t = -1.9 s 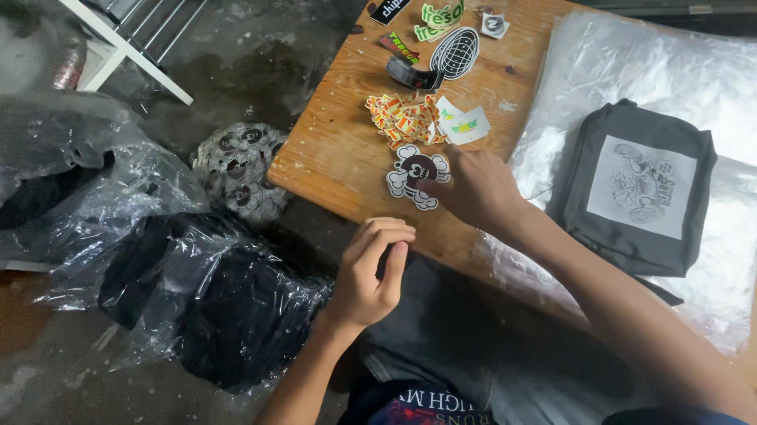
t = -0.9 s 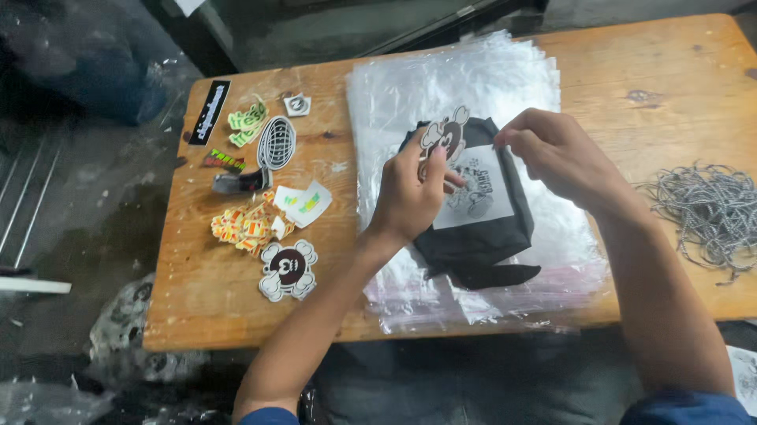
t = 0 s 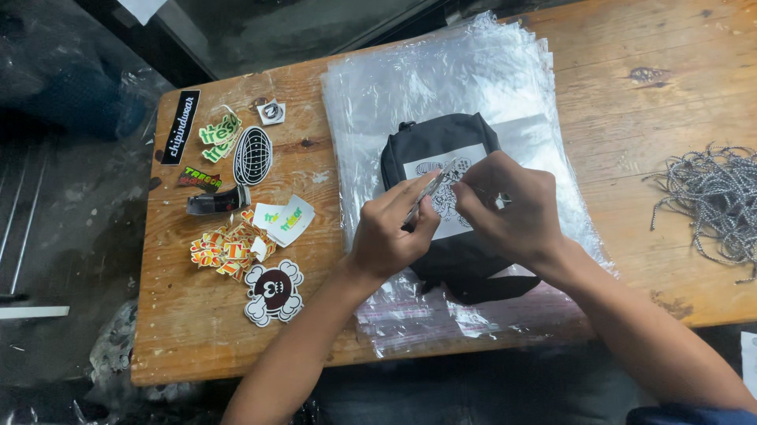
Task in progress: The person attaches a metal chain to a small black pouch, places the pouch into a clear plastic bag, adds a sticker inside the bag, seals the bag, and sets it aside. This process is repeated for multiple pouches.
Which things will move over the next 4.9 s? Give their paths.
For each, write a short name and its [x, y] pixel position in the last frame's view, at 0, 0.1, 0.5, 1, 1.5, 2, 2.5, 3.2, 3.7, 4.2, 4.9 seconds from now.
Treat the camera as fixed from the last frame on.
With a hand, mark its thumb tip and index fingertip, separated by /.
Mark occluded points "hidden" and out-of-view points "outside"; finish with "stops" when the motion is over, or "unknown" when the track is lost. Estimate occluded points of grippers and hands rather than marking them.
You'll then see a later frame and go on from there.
skull and crossbones tag: [428, 195] [428, 195] [428, 198] [429, 204] [428, 188] [441, 197] [451, 208] stops
black and white braided string: [454, 181] [454, 181] [453, 181] [447, 187] [447, 193] [491, 170] [529, 231] [519, 252] [517, 253] [519, 256] [458, 199]
left hand: [433, 195]/[443, 168] [432, 195]/[443, 170] [432, 198]/[447, 175] [435, 202]/[450, 181] [430, 189]/[440, 168] [437, 203]/[452, 180] [492, 316]/[488, 281] [480, 272]/[505, 258] [490, 259]/[501, 264] [461, 216]/[461, 218] [449, 204]/[453, 198]
right hand: [459, 185]/[462, 183] [458, 185]/[462, 183] [458, 187]/[460, 184] [457, 191]/[458, 185] [458, 202]/[441, 188] [520, 136]/[517, 131] [536, 235]/[534, 231] [521, 264]/[525, 245] [516, 265]/[523, 250] [533, 266]/[533, 249] [464, 192]/[459, 186]

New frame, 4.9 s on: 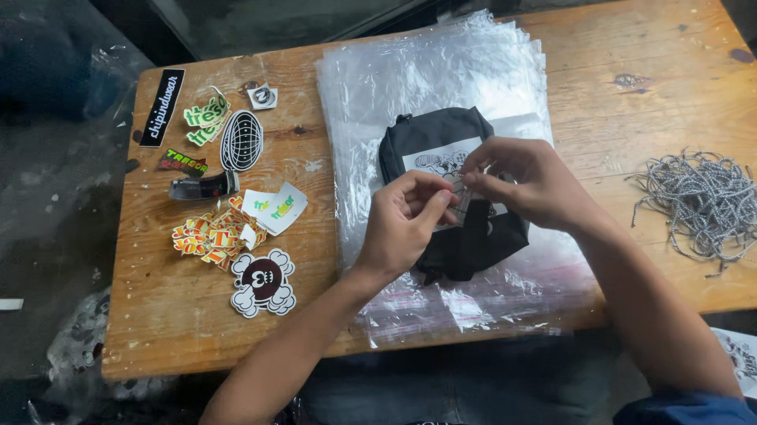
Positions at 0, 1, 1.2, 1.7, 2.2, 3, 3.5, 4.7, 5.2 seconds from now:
left hand: [451, 193]/[454, 187] [452, 191]/[456, 184] [453, 190]/[458, 179] [451, 197]/[463, 189] [446, 196]/[455, 203] [452, 195]/[459, 195] [454, 197]/[457, 195] [453, 195]/[461, 201] [454, 195]/[458, 194]
right hand: [465, 181]/[460, 175] [462, 203]/[454, 198] [463, 195]/[459, 193] [461, 199]/[456, 197] [460, 205]/[463, 207] [461, 200]/[459, 189] [456, 203]/[459, 206] [465, 200]/[461, 199] [473, 194]/[466, 185]

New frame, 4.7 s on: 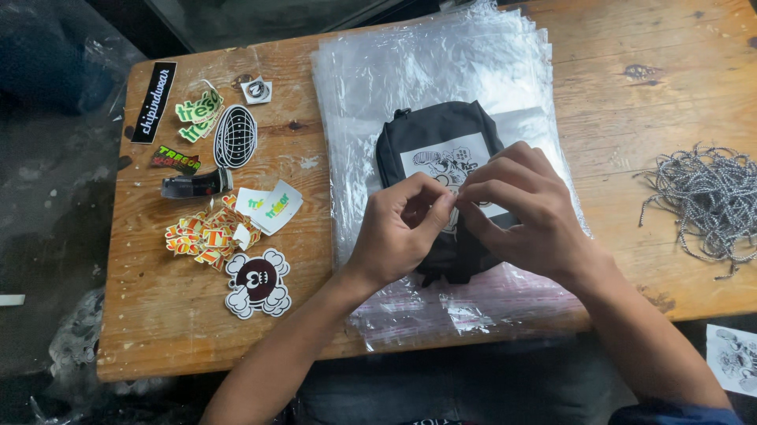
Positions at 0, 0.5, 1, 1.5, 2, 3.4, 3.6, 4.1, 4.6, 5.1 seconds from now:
black pouch with white printed patch: [447, 184] [447, 184] [447, 184] [447, 184] [443, 192] [468, 195] [496, 217] [575, 317] [596, 336] outside
skull and crossbones tag: [453, 198] [453, 198] [453, 198] [453, 198] [453, 198] [473, 251] [513, 291] [618, 391] [632, 411] outside
black and white braided string: [455, 196] [455, 189] [460, 200] [470, 193] [484, 233] [483, 275] [521, 316] [617, 415] outside outside
left hand: [450, 197]/[458, 203] [451, 196]/[455, 195] [457, 203]/[454, 200] [450, 217]/[449, 218] [494, 280]/[458, 274] [441, 234]/[383, 219] [479, 263]/[429, 248] [486, 308]/[467, 342] [453, 299]/[444, 283] [470, 299]/[457, 286]
right hand: [462, 202]/[458, 201] [472, 194]/[464, 185] [471, 194]/[458, 185] [475, 199]/[484, 205] [484, 233]/[500, 220] [536, 218]/[547, 210] [596, 242]/[594, 228] [625, 382]/[623, 352] [650, 407]/[639, 363] outside

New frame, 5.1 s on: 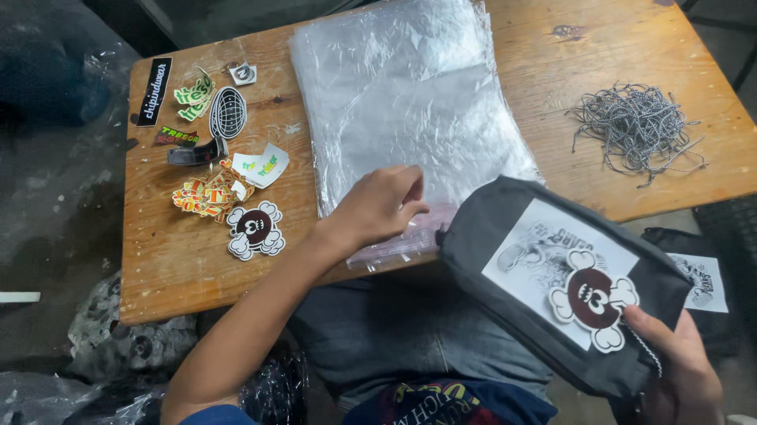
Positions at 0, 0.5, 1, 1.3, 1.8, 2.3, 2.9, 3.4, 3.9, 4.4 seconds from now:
black pouch with white printed patch: [562, 283] [540, 280] [511, 193] [463, 137] [417, 109] [407, 98] [443, 74] [438, 97] [433, 88] [416, 98]
skull and crossbones tag: [593, 299] [568, 289] [511, 203] [462, 151] [418, 130] [403, 121] [433, 87] [428, 106] [422, 95] [404, 118]
black and white braided string: [645, 348] [619, 334] [535, 249] hidden hidden hidden [435, 122] [427, 142] [425, 123] hidden
clear plastic bag: [408, 132] [410, 134] [411, 131] [425, 128] [410, 121] [419, 116] [436, 129] [412, 129] [420, 124] [405, 129]
left hand: [426, 209]/[413, 198] [431, 189]/[415, 191] [454, 188]/[447, 183] [468, 189]/[466, 178] [420, 172]/[416, 168] [409, 176]/[413, 147] [369, 221]/[367, 189] [358, 223]/[353, 212] [356, 216]/[355, 215] [354, 236]/[332, 221]
right hand: [638, 335]/[628, 290] [599, 296]/[588, 267] [543, 217]/[540, 207] [474, 186]/[479, 167] [438, 158]/[444, 144] [422, 150]/[424, 141] [442, 108]/[452, 109] [444, 115]/[447, 112] [451, 152]/[459, 140] [474, 248]/[472, 233]

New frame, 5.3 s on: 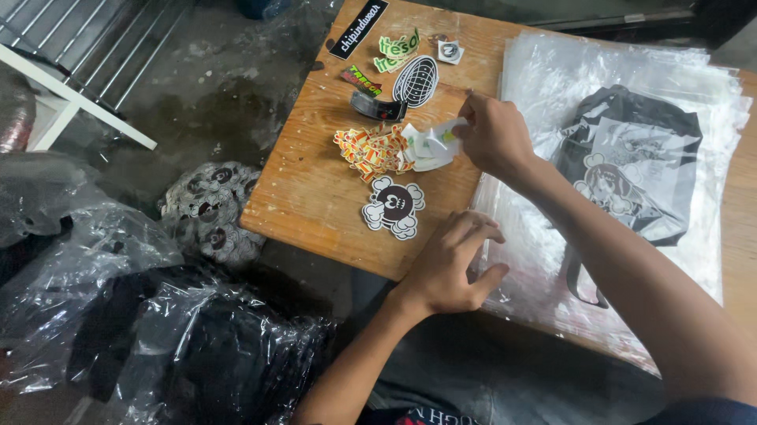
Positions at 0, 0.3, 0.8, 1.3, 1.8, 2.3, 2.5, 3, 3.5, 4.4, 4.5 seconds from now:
black pouch with white printed patch: [630, 168] [630, 168] [630, 168] [630, 168] [630, 168] [630, 168] [630, 168] [630, 168] [630, 168] [635, 187] [635, 188]
clear plastic bag: [609, 195] [609, 195] [628, 204] [669, 209] [657, 211] [657, 211] [657, 211] [672, 183] [643, 165] [644, 174] [644, 175]
white sticker with green and yellow lettering: [446, 137] [527, 119] [703, 332] [711, 192] [689, 175] [689, 175] [689, 175] [689, 175] [689, 175] [673, 191] [673, 193]
left hand: [506, 270]/[502, 245] [521, 291]/[518, 240] [582, 262]/[580, 252] [666, 261]/[653, 263] [515, 273]/[556, 258] [491, 281]/[556, 262] [499, 285]/[561, 262] [546, 178]/[538, 203] [525, 166]/[527, 167] [524, 178]/[527, 166] [524, 177]/[525, 155]
right hand: [458, 131]/[464, 119] [545, 120]/[540, 122] [702, 375]/[714, 340] [682, 234]/[692, 216] [615, 320]/[664, 282] [727, 369]/[752, 338] [714, 349]/[722, 307] outside/[730, 253] [733, 205]/[718, 227] [729, 219]/[719, 238] [731, 220]/[725, 234]

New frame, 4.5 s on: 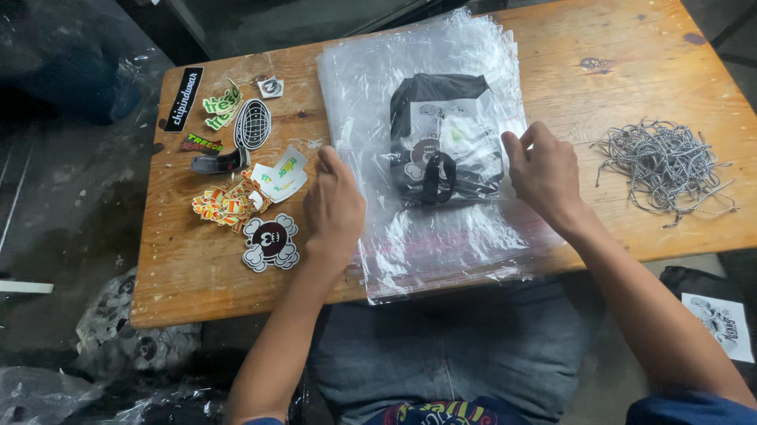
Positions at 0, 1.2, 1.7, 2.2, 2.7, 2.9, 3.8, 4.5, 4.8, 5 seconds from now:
black pouch with white printed patch: [446, 138] [459, 121] outside outside outside outside hidden hidden hidden hidden
clear plastic bag: [426, 130] [454, 110] outside outside outside outside hidden hidden hidden hidden
left hand: [342, 171]/[334, 154] [334, 182]/[286, 128] outside outside outside outside [160, 359]/[173, 343] [650, 368]/[670, 376] [636, 374]/[663, 381] [631, 375]/[661, 382]
right hand: [513, 134]/[522, 145] [546, 138]/[552, 122] [301, 410]/[284, 374] outside outside outside [291, 372]/[287, 361] [739, 377]/[748, 392] [737, 370]/[740, 396] [746, 378]/[747, 397]

